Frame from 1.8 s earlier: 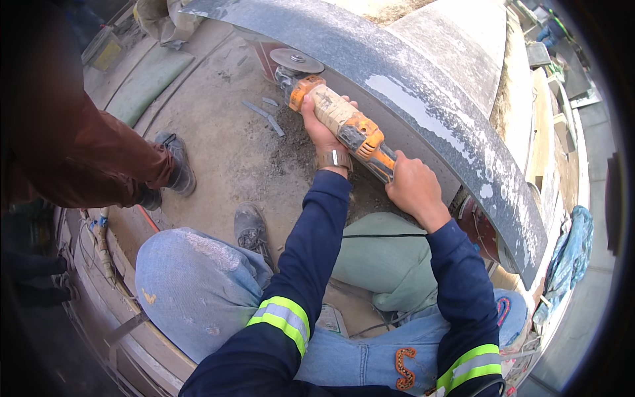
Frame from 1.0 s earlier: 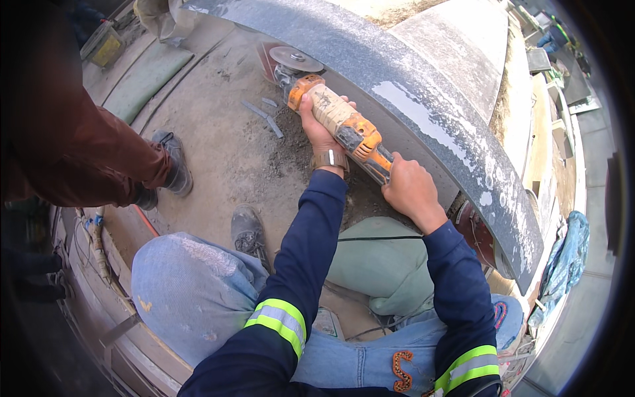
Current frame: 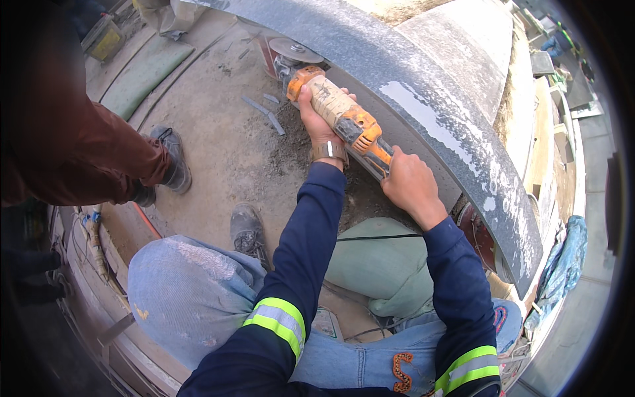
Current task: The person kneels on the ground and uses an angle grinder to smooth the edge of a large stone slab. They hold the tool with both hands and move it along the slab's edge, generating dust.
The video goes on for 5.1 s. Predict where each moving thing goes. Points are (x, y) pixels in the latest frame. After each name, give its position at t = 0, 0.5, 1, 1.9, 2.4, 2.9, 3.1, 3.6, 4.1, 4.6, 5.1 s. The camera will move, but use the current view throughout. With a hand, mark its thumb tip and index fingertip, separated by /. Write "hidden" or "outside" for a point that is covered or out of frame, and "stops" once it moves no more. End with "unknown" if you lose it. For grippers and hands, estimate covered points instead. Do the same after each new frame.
orange angle grinder: (336, 105) (335, 103) (331, 100) (340, 107) (344, 111) (347, 114) (346, 114) (343, 110) (347, 115) stops
left hand: (297, 88)/(326, 81) (297, 86)/(325, 80) (294, 82)/(323, 76) (295, 91)/(330, 84) (298, 94)/(335, 88) (301, 96)/(337, 89) (300, 96)/(336, 89) (298, 93)/(334, 87) (302, 97)/(338, 90) stops
right hand: (392, 175)/(396, 162) (391, 170)/(395, 160) (389, 167)/(392, 155) (396, 177)/(400, 165) (398, 181)/(402, 167) (400, 184)/(405, 170) (400, 184)/(404, 169) (398, 181)/(402, 166) (402, 184)/(405, 169) (404, 187)/(407, 174) (402, 187)/(405, 176)

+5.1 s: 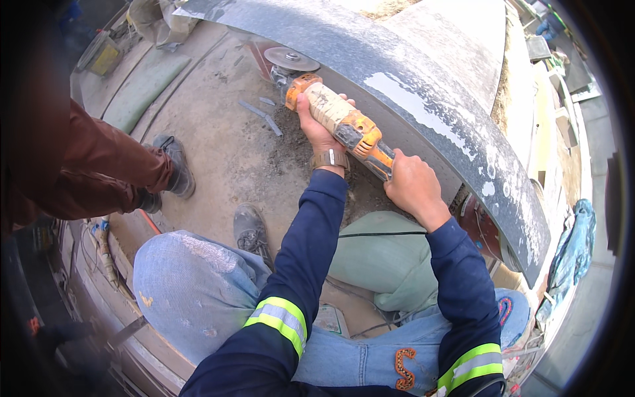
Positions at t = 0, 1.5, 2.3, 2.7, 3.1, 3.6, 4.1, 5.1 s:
orange angle grinder: (335, 112) (327, 105) (325, 104) (326, 102) (329, 106) (333, 109) (333, 111) (336, 113)
left hand: (292, 97)/(325, 89) (285, 91)/(319, 84) (284, 92)/(315, 82) (285, 90)/(316, 80) (288, 94)/(320, 84) (291, 96)/(321, 85) (292, 97)/(324, 86) (294, 98)/(327, 89)

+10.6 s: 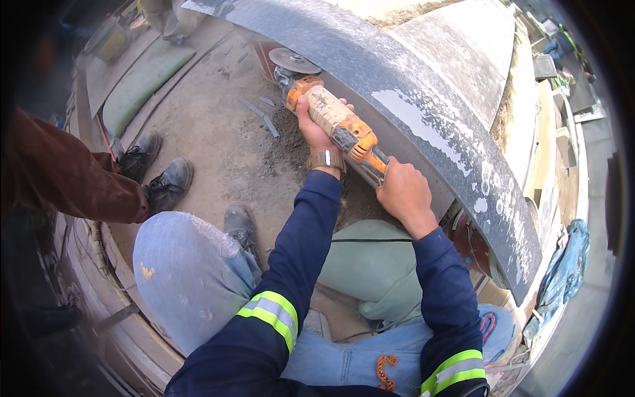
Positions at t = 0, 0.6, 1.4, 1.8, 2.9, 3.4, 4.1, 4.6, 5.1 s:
orange angle grinder: (333, 115) (336, 119) (339, 123) (336, 116) (340, 119) (341, 121) (346, 126) (341, 121) (335, 116)
left hand: (293, 99)/(326, 93) (296, 103)/(330, 98) (299, 105)/(331, 99) (298, 99)/(327, 90) (301, 103)/(332, 94) (303, 106)/(334, 96) (308, 108)/(338, 100) (303, 104)/(333, 95) (299, 99)/(330, 92)
right hand: (386, 184)/(392, 173) (388, 190)/(394, 177) (394, 191)/(397, 181) (391, 184)/(395, 174) (396, 187)/(400, 174) (396, 191)/(403, 178) (401, 195)/(405, 182) (395, 192)/(400, 179) (390, 187)/(396, 175)

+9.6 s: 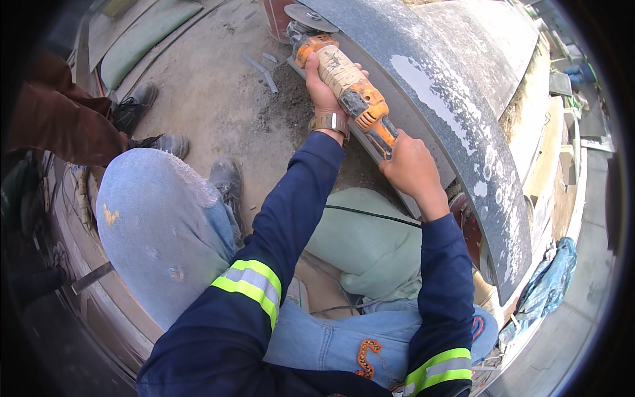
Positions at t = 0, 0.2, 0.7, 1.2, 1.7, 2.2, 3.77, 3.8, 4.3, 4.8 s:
orange angle grinder: (341, 77) (342, 80) (343, 82) (346, 85) (346, 87) (342, 79) (348, 90) (348, 91) (350, 89) (347, 84)
left hand: (303, 55)/(338, 53) (304, 57)/(339, 54) (303, 59)/(341, 57) (305, 62)/(342, 59) (305, 64)/(342, 60) (304, 56)/(338, 54) (309, 67)/(344, 63) (309, 67)/(344, 64) (310, 65)/(345, 61) (307, 61)/(341, 57)
right hand: (388, 160)/(397, 147) (390, 163)/(398, 149) (391, 166)/(399, 151) (392, 168)/(399, 152) (393, 172)/(399, 157) (390, 160)/(395, 146) (396, 174)/(402, 153) (396, 175)/(402, 153) (397, 174)/(403, 155) (393, 168)/(400, 152)

